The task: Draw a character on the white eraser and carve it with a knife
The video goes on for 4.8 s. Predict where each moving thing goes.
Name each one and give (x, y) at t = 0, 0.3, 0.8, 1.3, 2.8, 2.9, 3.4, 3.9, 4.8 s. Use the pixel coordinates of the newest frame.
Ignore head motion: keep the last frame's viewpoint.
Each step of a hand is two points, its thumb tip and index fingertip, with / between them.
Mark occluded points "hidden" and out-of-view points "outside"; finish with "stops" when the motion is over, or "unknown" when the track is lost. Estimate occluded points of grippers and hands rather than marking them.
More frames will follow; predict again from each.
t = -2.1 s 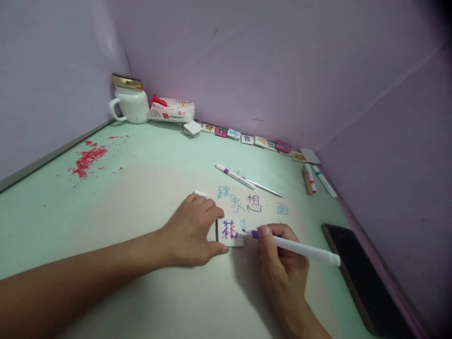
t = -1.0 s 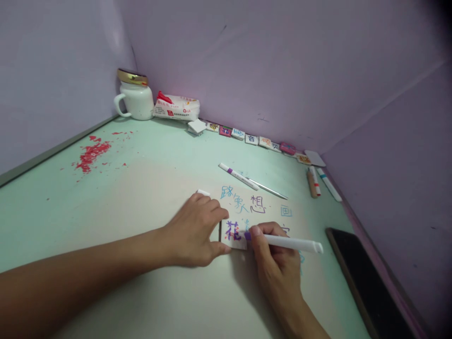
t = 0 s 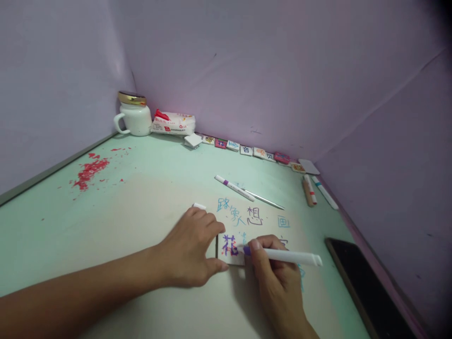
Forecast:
white marker with violet band: (281, 255) (283, 256) (278, 256) (276, 253) (295, 260) (308, 264) (286, 253) (283, 254) (281, 257)
right hand: (256, 240)/(251, 256) (256, 239)/(253, 255) (251, 240)/(248, 255) (252, 240)/(249, 254) (265, 241)/(262, 253) (276, 241)/(271, 251) (262, 240)/(259, 256) (259, 240)/(256, 254) (256, 242)/(253, 255)

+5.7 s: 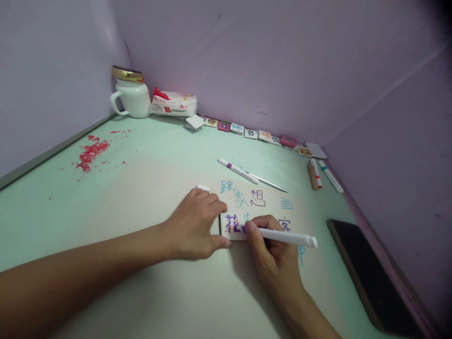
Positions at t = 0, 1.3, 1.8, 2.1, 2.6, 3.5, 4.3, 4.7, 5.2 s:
right hand: (249, 222)/(247, 232) (251, 224)/(248, 235) (246, 224)/(243, 235) (241, 223)/(240, 235) (243, 225)/(240, 236) (244, 226)/(242, 238) (245, 218)/(243, 224) (243, 218)/(241, 222) (242, 219)/(241, 221)

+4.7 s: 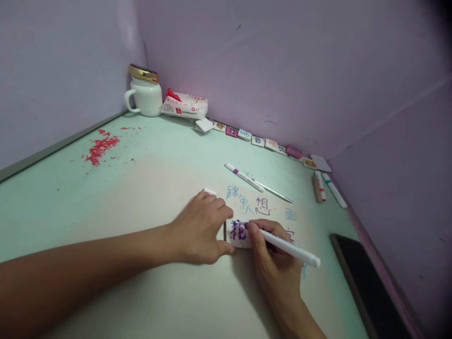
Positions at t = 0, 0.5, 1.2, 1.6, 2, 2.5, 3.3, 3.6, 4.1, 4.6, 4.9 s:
white marker with violet band: (281, 243) (279, 245) (278, 245) (275, 245) (279, 245) (291, 247) (283, 249) (284, 249) (307, 246) (312, 245) (291, 244)
right hand: (251, 226)/(248, 229) (250, 226)/(247, 228) (248, 227)/(245, 232) (246, 230)/(244, 230) (248, 228)/(247, 232) (262, 224)/(259, 230) (256, 230)/(251, 230) (255, 229)/(250, 233) (278, 223)/(272, 223) (288, 226)/(274, 229) (264, 229)/(258, 235)

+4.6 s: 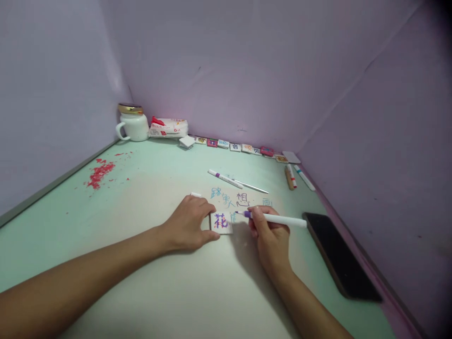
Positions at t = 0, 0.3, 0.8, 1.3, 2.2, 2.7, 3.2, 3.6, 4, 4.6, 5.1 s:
white marker with violet band: (273, 218) (258, 221) (252, 222) (252, 223) (249, 224) (246, 226) (246, 227) (252, 224) (246, 224) (250, 222) (251, 221)
right hand: (253, 208)/(248, 214) (237, 214)/(236, 221) (231, 216)/(230, 222) (230, 216)/(229, 223) (226, 217)/(226, 223) (225, 219)/(223, 225) (224, 221)/(222, 227) (229, 216)/(228, 223) (224, 218)/(223, 225) (227, 216)/(227, 222) (231, 214)/(230, 221)

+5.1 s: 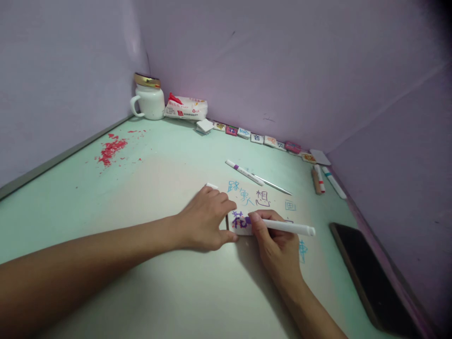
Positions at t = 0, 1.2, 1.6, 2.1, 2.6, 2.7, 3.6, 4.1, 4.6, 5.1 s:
white marker with violet band: (278, 225) (306, 218) (306, 217) (313, 222) (313, 216) (318, 216) (317, 228) (312, 242) (317, 244) (312, 243)
small white marker cap: (212, 186) (212, 186) (212, 186) (212, 186) (212, 186) (214, 184) (226, 207) (230, 209) (233, 214) (236, 222)
left hand: (237, 239)/(233, 214) (235, 234)/(233, 212) (235, 235)/(234, 213) (236, 235)/(234, 213) (231, 217)/(231, 198) (221, 194)/(222, 183) (232, 209)/(228, 205) (239, 202)/(226, 203) (241, 217)/(237, 214) (236, 229)/(245, 223)
right hand: (254, 214)/(250, 221) (281, 202)/(270, 208) (282, 202)/(270, 208) (286, 201)/(279, 198) (293, 202)/(280, 193) (298, 201)/(276, 195) (295, 218)/(275, 221) (284, 229)/(266, 231) (287, 231)/(269, 231) (283, 229)/(262, 236)

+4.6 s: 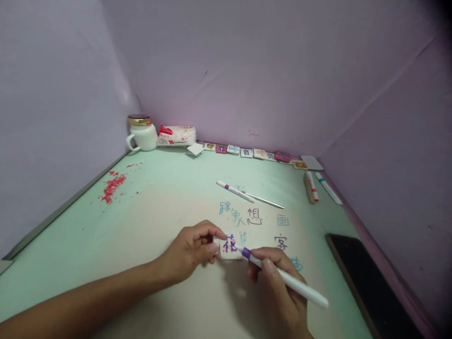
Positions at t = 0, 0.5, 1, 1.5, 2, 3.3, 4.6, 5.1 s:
white marker with violet band: (282, 276) (277, 276) (258, 267) (254, 262) (284, 237) (313, 187) stops
small white marker cap: (216, 246) (219, 254) (222, 263) (221, 261) (255, 209) (307, 176) stops
white marker with magenta-purple band: (235, 191) (235, 191) (235, 191) (235, 191) (235, 191) (235, 191) (317, 182) (311, 176)
left hand: (223, 248)/(224, 242) (222, 259)/(231, 251) (228, 263)/(228, 266) (228, 263)/(222, 272) (214, 240)/(223, 230) (207, 233)/(220, 230) (211, 234)/(221, 232) (211, 233)/(221, 232)
right hand: (264, 260)/(252, 259) (259, 258)/(245, 265) (250, 253)/(237, 263) (246, 252)/(232, 262) (268, 228)/(258, 221) (258, 198)/(261, 195) (316, 188)/(321, 184) (306, 187)/(312, 185)

